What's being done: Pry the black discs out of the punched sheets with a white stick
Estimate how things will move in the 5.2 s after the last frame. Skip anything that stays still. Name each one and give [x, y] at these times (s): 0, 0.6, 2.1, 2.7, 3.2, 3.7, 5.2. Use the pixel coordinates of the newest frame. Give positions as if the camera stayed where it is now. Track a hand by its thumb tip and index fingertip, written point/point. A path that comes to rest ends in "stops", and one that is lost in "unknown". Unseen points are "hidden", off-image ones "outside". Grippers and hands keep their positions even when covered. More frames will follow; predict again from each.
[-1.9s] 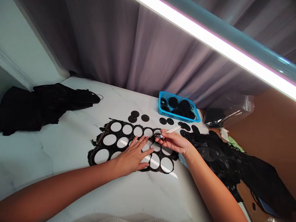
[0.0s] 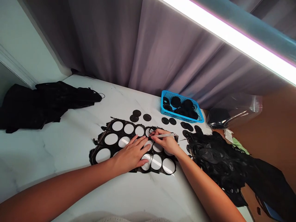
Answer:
white stick: [163, 136] [158, 143] [150, 133] [169, 121] [155, 140] [148, 152] [158, 146]
bunch of black rings: [152, 132] [151, 133] [141, 130] [168, 115] [141, 140] [139, 144] [144, 146]
left hand: [148, 160]/[151, 147] [147, 161]/[151, 147] [134, 152]/[137, 140] [133, 152]/[137, 140] [130, 166]/[135, 153] [129, 168]/[135, 154] [126, 175]/[132, 162]
right hand: [152, 136]/[157, 140] [150, 141]/[152, 145] [140, 135]/[146, 138] [164, 119]/[164, 123] [140, 144]/[148, 146] [137, 153]/[141, 157] [144, 147]/[152, 151]

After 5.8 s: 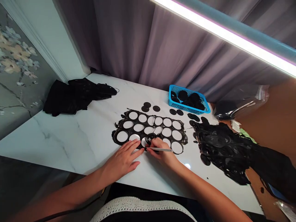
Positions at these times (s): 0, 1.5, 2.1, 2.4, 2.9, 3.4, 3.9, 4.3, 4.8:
white stick: [160, 149] [148, 147] [155, 131] [158, 119] [150, 131] [150, 133] [161, 110] [158, 110] [167, 110]
bunch of black rings: [150, 139] [138, 141] [153, 118] [147, 119] [139, 128] [139, 129] [159, 103] [147, 118] [154, 109]
left hand: [138, 160]/[144, 150] [129, 159]/[134, 151] [127, 159]/[134, 151] [130, 150]/[136, 145] [134, 145]/[138, 137] [133, 145]/[139, 138] [132, 145]/[138, 138] [139, 136]/[143, 129] [140, 139]/[146, 131]
right hand: [147, 149]/[152, 153] [138, 148]/[142, 150] [151, 127]/[150, 131] [147, 121]/[153, 124] [140, 133]/[146, 135] [141, 134]/[145, 136] [155, 110]/[156, 113] [147, 115]/[152, 117] [154, 104]/[157, 107]

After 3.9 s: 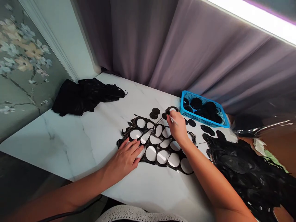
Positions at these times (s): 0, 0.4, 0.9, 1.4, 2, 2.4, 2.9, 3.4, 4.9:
white stick: [173, 119] [169, 120] [179, 120] [163, 128] [160, 132] [173, 104] [151, 120] [151, 122] [151, 127]
bunch of black rings: [171, 112] [157, 128] [165, 117] [154, 124] [157, 121] [161, 107] [141, 121] [140, 122] [138, 128]
left hand: [138, 155]/[144, 148] [145, 146]/[151, 138] [146, 149]/[153, 141] [147, 146]/[149, 134] [146, 145]/[149, 135] [145, 145]/[147, 133] [140, 144]/[141, 134] [141, 145]/[142, 134] [133, 154]/[136, 143]
right hand: [166, 118]/[166, 122] [156, 125]/[162, 127] [165, 112]/[168, 115] [152, 130]/[157, 133] [158, 123]/[156, 126] [161, 106]/[165, 109] [142, 124]/[148, 127] [141, 126]/[147, 128] [139, 134]/[146, 135]

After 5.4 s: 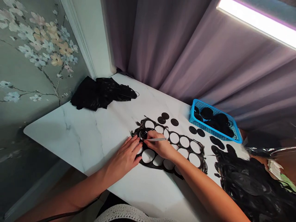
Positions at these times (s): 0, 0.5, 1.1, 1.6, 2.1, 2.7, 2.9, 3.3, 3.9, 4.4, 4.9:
white stick: [155, 139] [178, 118] [153, 150] [151, 156] [146, 169] [244, 170] [273, 190] outside [242, 167] [236, 165] [235, 167]
black sheet with empty round holes: [168, 149] [166, 150] [167, 151] [167, 152] [168, 151] [177, 145] [195, 153] [284, 196] [262, 170] stops
bunch of black rings: [143, 134] [171, 114] [138, 148] [137, 149] [140, 145] [216, 162] [239, 175] outside [209, 154] [206, 153] [208, 156]
left hand: [141, 154]/[143, 145] [140, 155]/[144, 145] [131, 169]/[135, 160] [131, 168]/[136, 160] [129, 168]/[135, 161] [167, 140]/[163, 141] [201, 140]/[196, 143] outside [216, 151]/[209, 142] [205, 145]/[206, 142] [210, 146]/[207, 143]
right hand: [145, 141]/[149, 144] [167, 116]/[170, 120] [139, 154]/[147, 156] [138, 156]/[145, 159] [144, 150]/[144, 155] [229, 162]/[227, 166] [259, 179]/[252, 182] outside [228, 158]/[228, 165] [225, 160]/[225, 165] [223, 160]/[223, 166]

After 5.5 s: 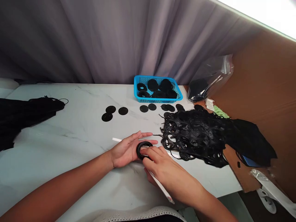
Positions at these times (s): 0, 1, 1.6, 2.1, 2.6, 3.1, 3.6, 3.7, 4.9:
white stick: [161, 187] [163, 138] [138, 86] [143, 89] [159, 141] [194, 129] [194, 136] [191, 133] [284, 221]
black sheet with empty round holes: [179, 134] [179, 134] [179, 134] [179, 134] [172, 137] [203, 122] [198, 134] [193, 134] hidden
bunch of black rings: [145, 150] [146, 136] [139, 92] [139, 92] [141, 87] stops
black punched sheet with discs: [37, 109] [37, 109] [37, 109] [28, 121] [28, 111] [73, 113] [123, 144] [125, 142] [98, 189]
heap of black scrap sheets: [197, 134] [197, 134] [197, 134] [197, 134] [196, 135] [214, 128] [209, 132] [205, 133] [206, 133]
left hand: [143, 133]/[152, 135] [139, 141]/[142, 119] [59, 128]/[65, 120] [30, 134]/[30, 126] [35, 113]/[34, 114] [83, 116]/[89, 105] [105, 136]/[109, 128] [90, 129]/[94, 124] outside
right hand: [150, 170]/[147, 177] [148, 130]/[160, 131] [135, 82]/[137, 80] [141, 85]/[143, 87] [162, 130]/[160, 131] [197, 122]/[191, 120] [193, 128]/[193, 130] [193, 126]/[188, 125] [219, 171]/[240, 180]

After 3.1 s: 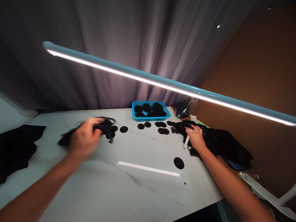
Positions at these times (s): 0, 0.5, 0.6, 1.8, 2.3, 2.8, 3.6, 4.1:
white stick: [187, 141] [186, 146] [182, 143] [227, 179] [169, 138] [180, 154] [172, 152] [172, 154]
black sheet with empty round holes: [187, 131] [181, 139] [178, 138] hidden hidden hidden hidden hidden
black punched sheet with discs: [88, 132] [125, 160] [127, 159] [112, 184] [125, 169] [122, 166] [121, 168] [120, 169]
heap of black scrap sheets: [203, 139] [197, 142] [194, 142] stops
left hand: [100, 131]/[105, 124] [112, 149]/[115, 143] [100, 144]/[102, 141] [47, 167]/[52, 166] [103, 146]/[104, 144] [156, 179]/[160, 164] unknown
right hand: [188, 134]/[183, 133] [184, 139]/[184, 140] [183, 137]/[180, 137] [192, 157]/[207, 163] [164, 132]/[170, 135] [165, 151]/[165, 151] [162, 158]/[167, 161] [162, 158]/[167, 162]

